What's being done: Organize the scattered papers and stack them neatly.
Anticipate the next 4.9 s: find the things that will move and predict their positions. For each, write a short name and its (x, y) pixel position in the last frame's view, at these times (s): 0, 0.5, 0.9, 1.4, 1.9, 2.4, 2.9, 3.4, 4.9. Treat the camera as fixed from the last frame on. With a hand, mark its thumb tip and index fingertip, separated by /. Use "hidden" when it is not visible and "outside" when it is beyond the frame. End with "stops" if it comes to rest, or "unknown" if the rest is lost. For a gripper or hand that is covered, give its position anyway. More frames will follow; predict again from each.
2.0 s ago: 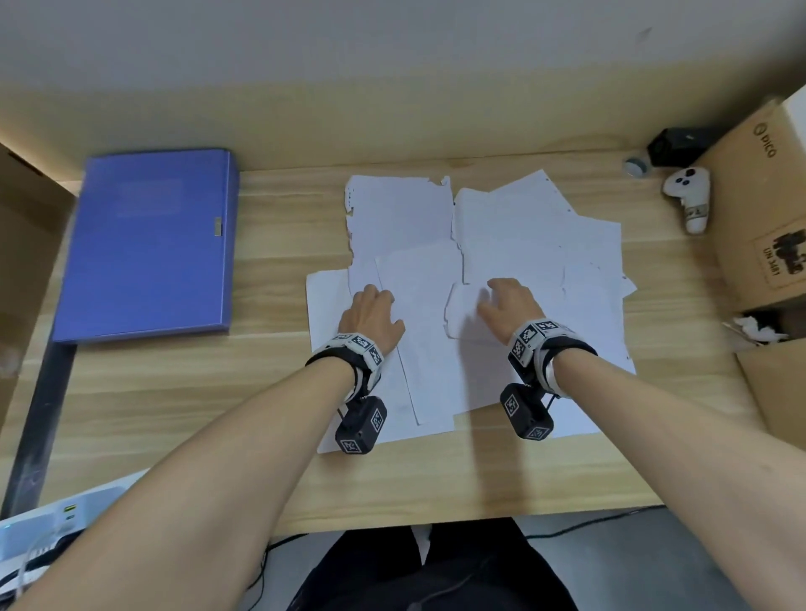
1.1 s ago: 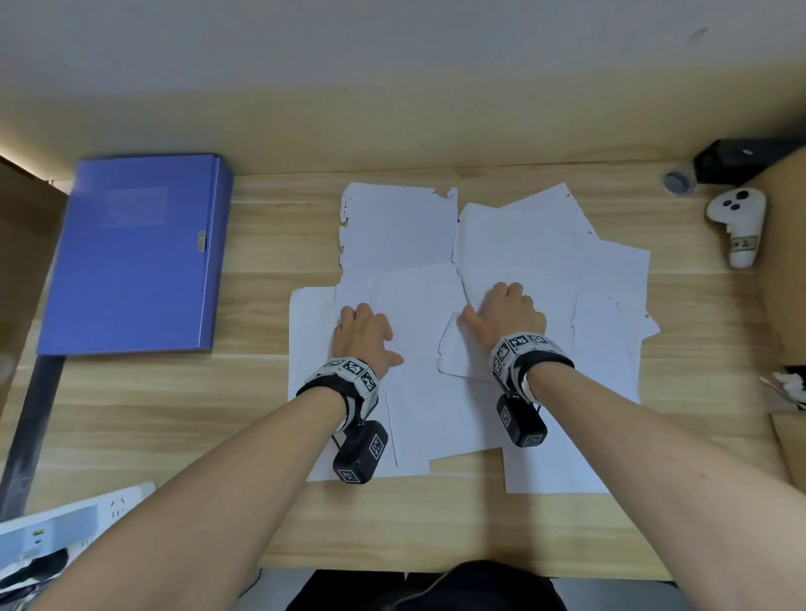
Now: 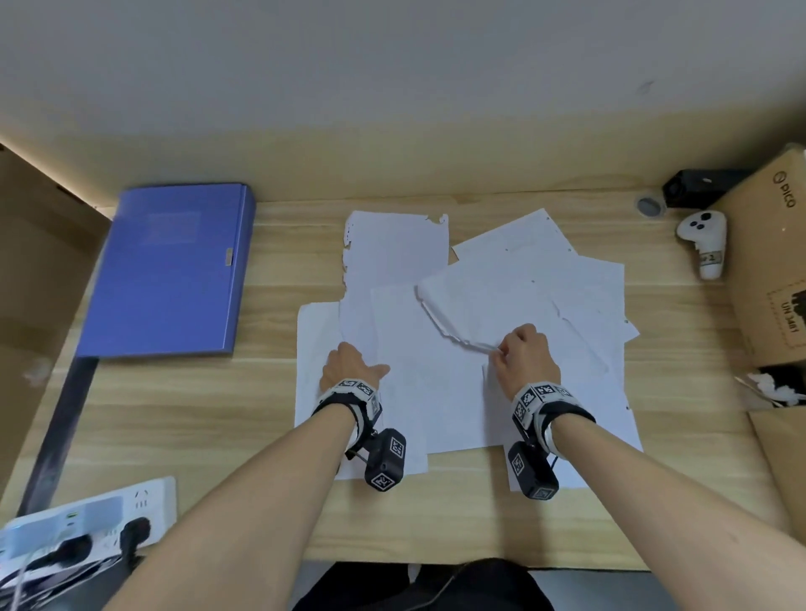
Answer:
sheet with small header table: (510, 309) (506, 326) (481, 322) (492, 297) (436, 319) (379, 364) (387, 364) (387, 364) hidden
sheet with dark picture: (428, 375) (432, 385) (347, 308) (366, 331) (362, 353) hidden hidden hidden hidden
white handwritten sheet: (315, 346) (315, 346) (315, 346) (315, 346) (315, 346) (315, 346) (348, 463) (286, 356) (291, 366)
text sheet with torn edges: (393, 258) (393, 258) (393, 258) (393, 258) (393, 258) (393, 258) (393, 258) (399, 248) (402, 285)
left hand: (386, 368)/(358, 359) (400, 375)/(392, 369) (322, 307)/(318, 327) (392, 359)/(391, 363) (342, 364)/(344, 344) (321, 370)/(321, 370) (327, 343)/(313, 354) (271, 309)/(266, 314) (352, 354)/(361, 343)
right hand: (500, 352)/(505, 355) (493, 360)/(496, 363) (503, 337)/(503, 340) (527, 317)/(538, 329) (469, 319)/(478, 321) (411, 358)/(431, 374) (443, 302)/(451, 302) (451, 305)/(453, 311) (407, 339)/(423, 339)

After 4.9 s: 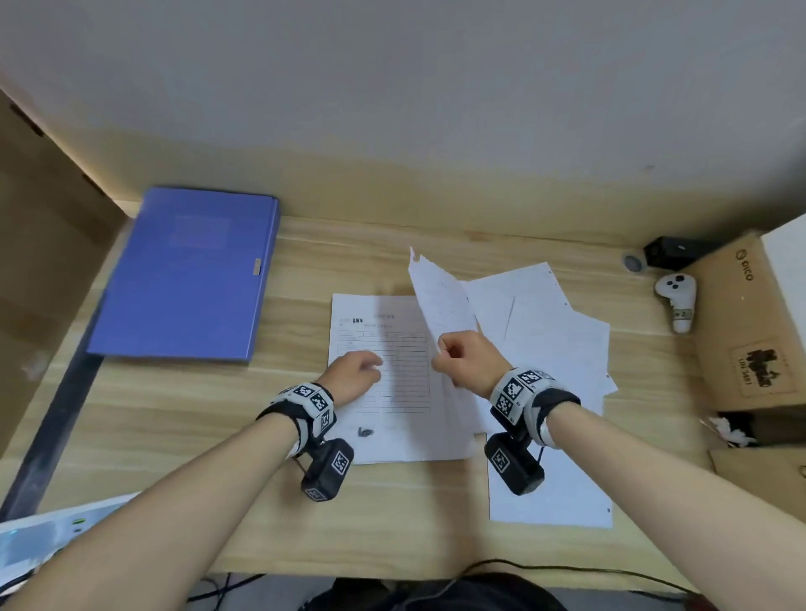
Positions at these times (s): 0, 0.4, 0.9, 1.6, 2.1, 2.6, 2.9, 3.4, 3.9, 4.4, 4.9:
paper stack topped by a table form: (560, 397) (560, 397) (560, 397) (560, 397) (560, 397) (560, 397) (571, 400) (578, 381) (583, 353) (489, 367) (476, 392)
text sheet with torn edges: (443, 315) (399, 369) (405, 381) (387, 386) (388, 394) stops
sheet with bold printed text: (510, 296) (510, 296) (510, 296) (510, 296) (510, 296) (517, 288) (525, 286) (541, 254) (458, 341) (406, 344) (401, 332)
left hand: (375, 373)/(380, 362) (322, 391)/(326, 382) (347, 383)/(347, 375) (344, 369)/(334, 350) (464, 350)/(461, 333) (492, 318)/(469, 283) (493, 292)/(493, 291) (513, 239)/(515, 237) (446, 389)/(459, 393) (398, 393)/(410, 390) (414, 385)/(410, 395)
right hand: (439, 364)/(457, 366) (354, 410)/(368, 415) (450, 375)/(458, 367) (475, 384)/(481, 365) (571, 423)/(606, 418) (595, 423)/(605, 410) (603, 410)/(602, 412) (613, 386)/(619, 387) (601, 359)/(610, 362) (450, 399)/(461, 395) (505, 366)/(525, 351)

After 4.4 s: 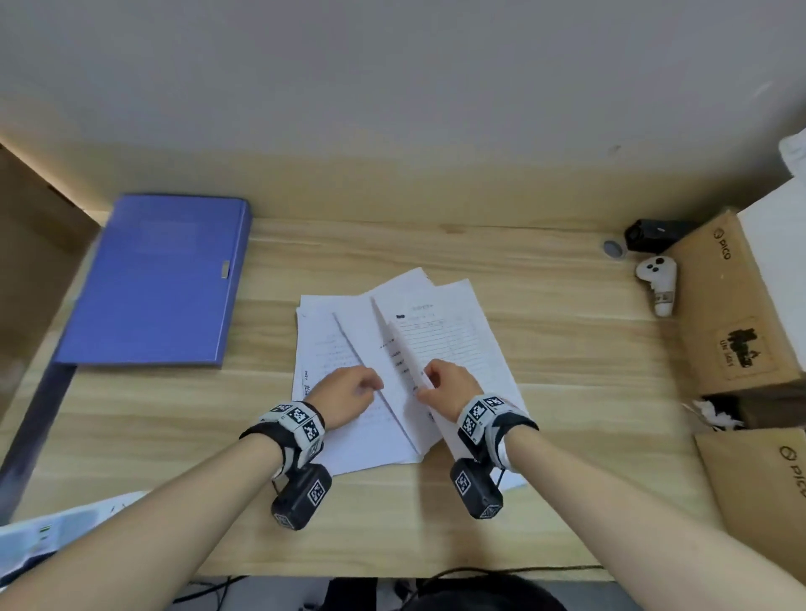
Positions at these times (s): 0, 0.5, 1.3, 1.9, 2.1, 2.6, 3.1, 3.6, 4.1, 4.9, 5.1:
paper stack topped by a table form: (456, 359) (449, 386) (494, 374) (512, 389) (511, 395) (502, 384) (457, 380) (436, 387) (462, 364) (451, 389) (432, 398)
sheet with bold printed text: (375, 340) (371, 328) (403, 341) (415, 319) (418, 290) (433, 362) (406, 372) (351, 344) (351, 344) (351, 351) (348, 341)
left hand: (368, 389)/(381, 386) (386, 381)/(382, 391) (384, 374)/(373, 367) (371, 327)/(369, 324) (358, 282)/(359, 275) (420, 313)/(413, 323) (362, 326)/(382, 315) (326, 419)/(326, 381) (343, 398)/(333, 397) (350, 385)/(344, 399) (357, 383)/(360, 395)
right hand: (420, 393)/(430, 389) (479, 358)/(500, 342) (547, 367)/(545, 360) (569, 379)/(556, 376) (573, 367)/(554, 350) (533, 352)/(534, 349) (472, 338)/(472, 335) (444, 335)/(443, 334) (495, 319)/(499, 318) (498, 377)/(495, 386) (470, 397)/(471, 388)

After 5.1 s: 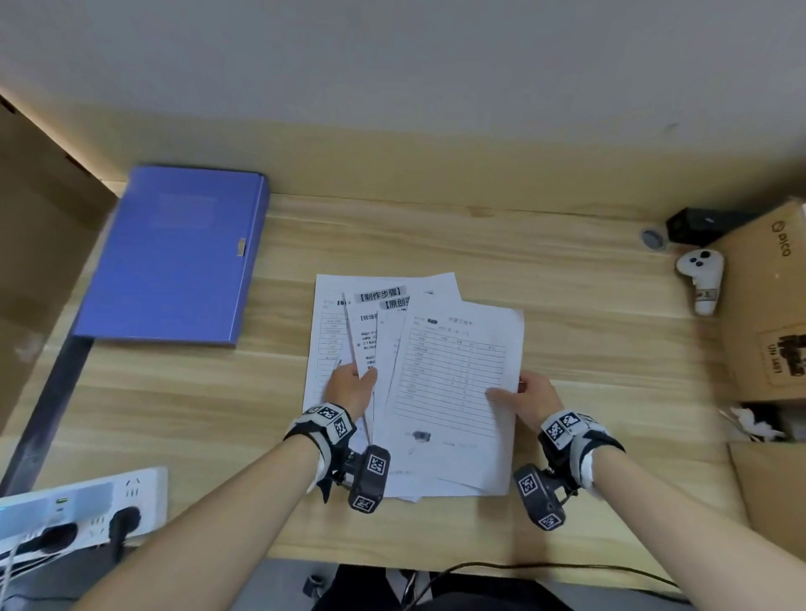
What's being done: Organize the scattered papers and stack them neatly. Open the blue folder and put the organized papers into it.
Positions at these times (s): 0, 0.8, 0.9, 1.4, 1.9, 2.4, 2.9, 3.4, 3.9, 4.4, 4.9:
paper stack topped by a table form: (451, 391) (437, 383) (438, 384) (406, 401) (393, 390) (429, 258) (409, 337) (403, 357) (420, 356) (477, 378) (484, 386)
sheet with bold printed text: (369, 334) (340, 345) (332, 348) hidden hidden hidden hidden hidden hidden hidden hidden
left hand: (374, 370)/(376, 384) (371, 379)/(378, 393) (369, 381)/(370, 390) (332, 378)/(324, 362) (352, 390)/(354, 366) (360, 301)/(358, 272) (369, 311)/(369, 297) (365, 332)/(366, 312) (394, 346)/(385, 324) (426, 363)/(424, 353) (430, 368)/(421, 357)
right hand: (490, 392)/(492, 381) (469, 371)/(476, 363) (473, 375)/(478, 366) (447, 406)/(464, 404) (425, 398)/(432, 387) (463, 310)/(473, 285) (448, 319)/(461, 297) (446, 335)/(458, 312) (448, 355)/(462, 323) (507, 348)/(516, 338) (535, 351)/(535, 341)

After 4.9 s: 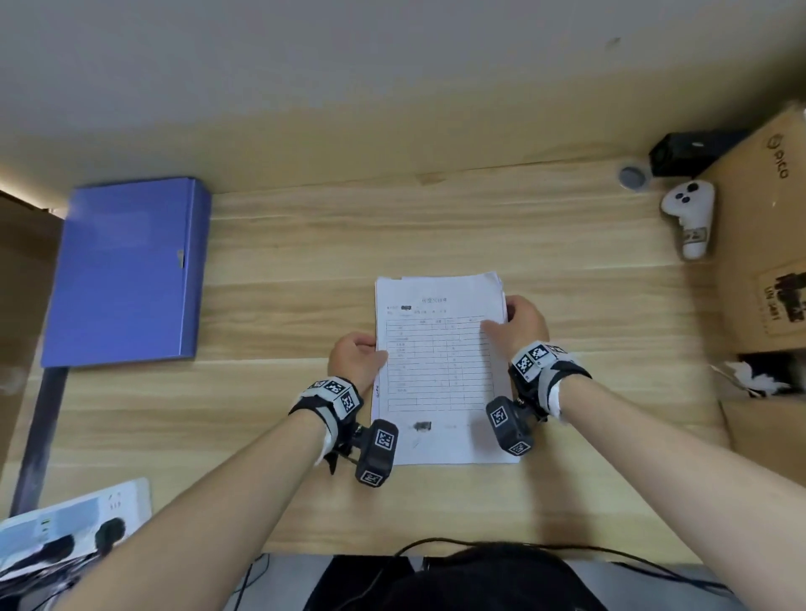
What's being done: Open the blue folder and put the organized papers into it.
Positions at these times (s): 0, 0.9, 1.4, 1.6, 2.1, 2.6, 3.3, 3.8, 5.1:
blue box folder: (127, 271) (127, 271) (127, 271) (139, 272) (164, 275) (268, 291) (289, 318) (289, 318) (249, 315)
left hand: (385, 356)/(376, 346) (254, 304)/(258, 289) (106, 306)/(104, 288) (81, 316)/(60, 296) (94, 316)/(70, 298) (199, 339)/(178, 310) (286, 363)/(283, 323) (351, 334)/(320, 347) (85, 337)/(85, 266)
right hand: (491, 326)/(492, 315) (373, 302)/(380, 279) (232, 297)/(227, 284) (194, 300)/(205, 284) (205, 315)/(215, 286) (312, 347)/(312, 318) (375, 342)/(372, 330) (389, 334)/(377, 328) (342, 355)/(339, 321)

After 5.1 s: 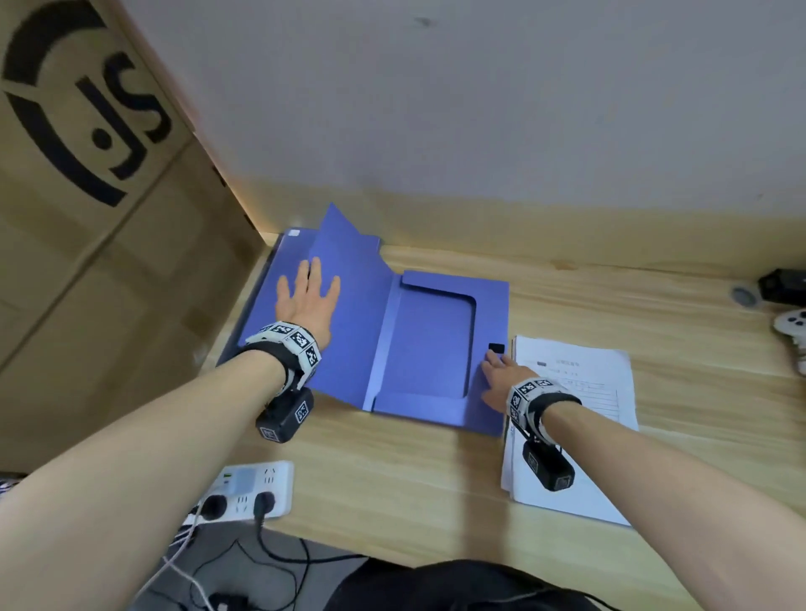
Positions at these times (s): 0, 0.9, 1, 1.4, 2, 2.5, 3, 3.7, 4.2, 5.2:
blue box folder: (409, 343) (392, 341) (392, 341) (392, 341) (392, 341) (392, 341) (392, 341) (421, 348) (397, 345) (402, 344)
paper stack topped by a table form: (577, 416) (577, 416) (577, 416) (568, 426) (585, 398) (537, 333) (403, 332) (363, 325) (415, 340) (444, 345)
left hand: (317, 328)/(332, 277) (387, 348)/(392, 329) (424, 352)/(430, 334) (527, 421)/(533, 397) (546, 404)/(539, 381) (504, 342)/(502, 339) (369, 337)/(370, 339) (330, 322)/(329, 327) (383, 341)/(377, 340) (433, 332)/(423, 322)
right hand: (493, 391)/(486, 364) (534, 377)/(529, 356) (571, 388)/(574, 368) (620, 432)/(637, 428) (637, 404)/(642, 397) (569, 336)/(571, 324) (463, 350)/(476, 333) (473, 362)/(483, 336) (476, 360)/(482, 337) (486, 359)/(503, 327)

